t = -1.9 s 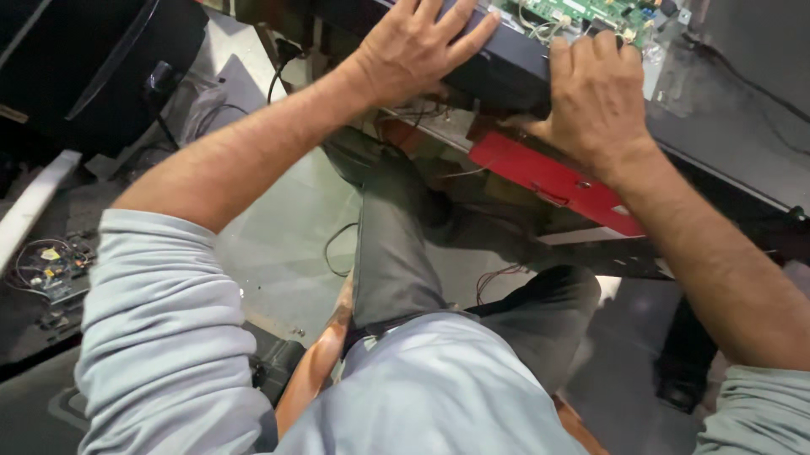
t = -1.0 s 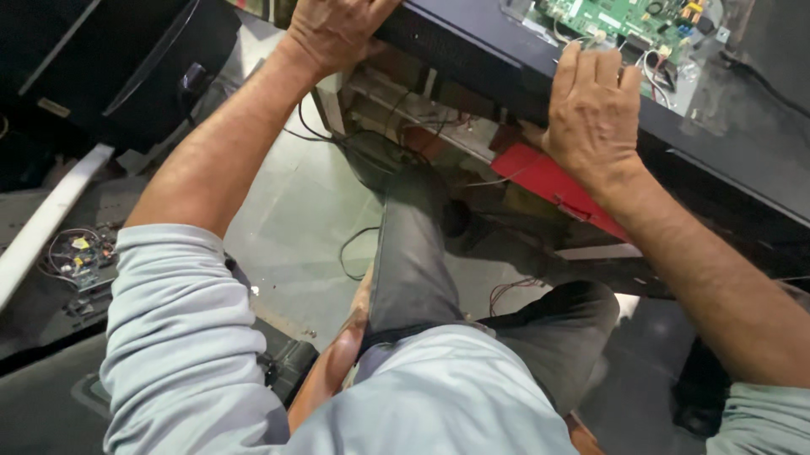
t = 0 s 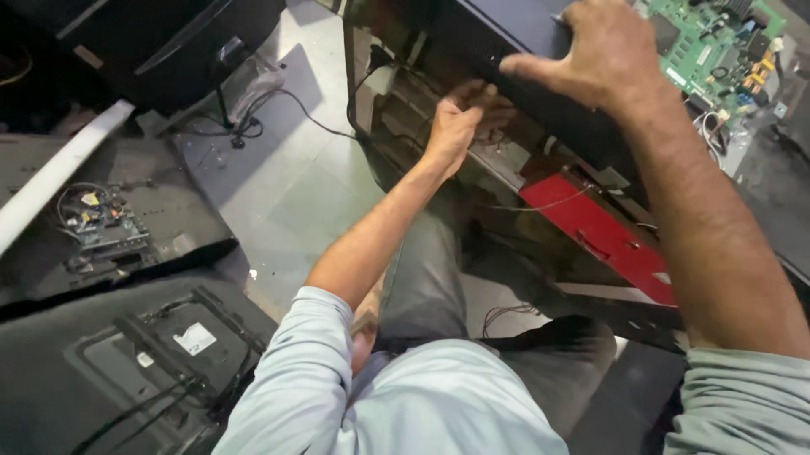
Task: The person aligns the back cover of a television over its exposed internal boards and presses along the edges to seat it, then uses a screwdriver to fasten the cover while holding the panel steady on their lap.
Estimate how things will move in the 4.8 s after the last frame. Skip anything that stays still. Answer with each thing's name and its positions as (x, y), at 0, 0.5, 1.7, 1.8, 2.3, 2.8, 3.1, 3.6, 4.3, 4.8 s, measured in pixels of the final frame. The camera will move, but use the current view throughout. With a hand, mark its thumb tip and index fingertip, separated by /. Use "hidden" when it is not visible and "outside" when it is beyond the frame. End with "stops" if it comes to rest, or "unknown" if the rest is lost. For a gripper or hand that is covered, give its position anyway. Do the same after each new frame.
long dark plastic TV back cover: (620, 136) (628, 147) (602, 126) (603, 125) (595, 122) (580, 125) (583, 117) (615, 123) (570, 158) (591, 115)
left hand: (490, 90)/(492, 82) (496, 87)/(497, 90) (454, 40)/(476, 58) (440, 19)/(466, 44) outside outside outside outside outside outside
right hand: (512, 68)/(568, 27) (506, 69)/(557, 12) (492, 66)/(555, 22) (493, 66)/(555, 24) (453, 40)/outside (416, 14)/outside (418, 7)/outside (455, 31)/outside outside outside

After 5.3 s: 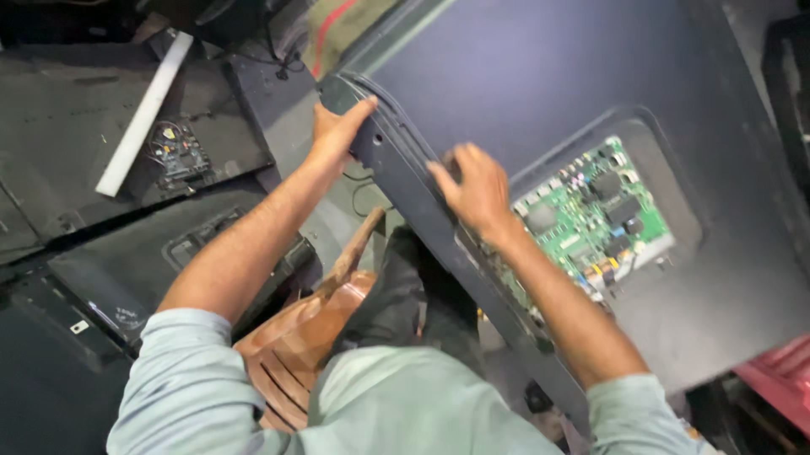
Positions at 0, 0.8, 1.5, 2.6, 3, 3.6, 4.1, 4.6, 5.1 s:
long dark plastic TV back cover: (471, 259) (474, 269) (467, 274) (479, 279) (478, 285) (475, 285) (477, 286) (480, 293) (484, 290)
left hand: (372, 100)/(350, 92) (347, 146)/(377, 107) (341, 151)/(376, 120) (348, 149)/(379, 116) (337, 147)/(381, 110) (336, 144)/(367, 109) (332, 139)/(367, 103) (337, 148)/(376, 112) (345, 151)/(380, 97)
right hand: (432, 169)/(452, 166) (548, 401)/(589, 389) (542, 413)/(577, 396) (549, 408)/(586, 386) (544, 408)/(584, 389) (545, 404)/(592, 390) (552, 411)/(611, 412) (553, 414)/(612, 404) (553, 413)/(607, 410)

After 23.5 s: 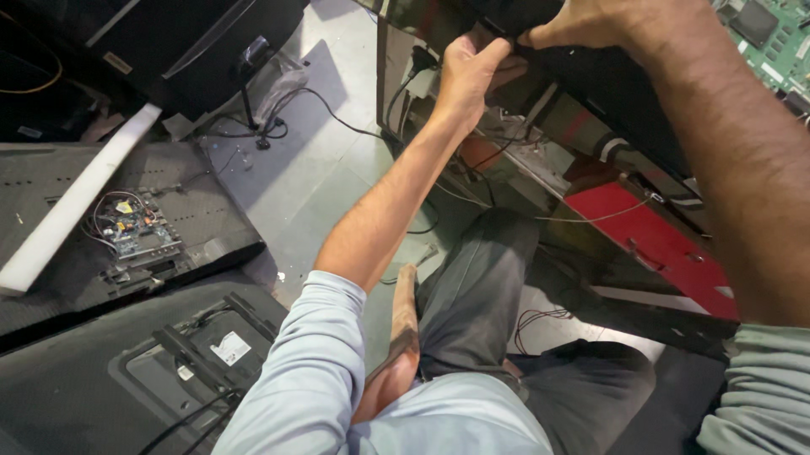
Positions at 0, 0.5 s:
left hand: (512, 33)/(521, 20) (502, 18)/(505, 22)

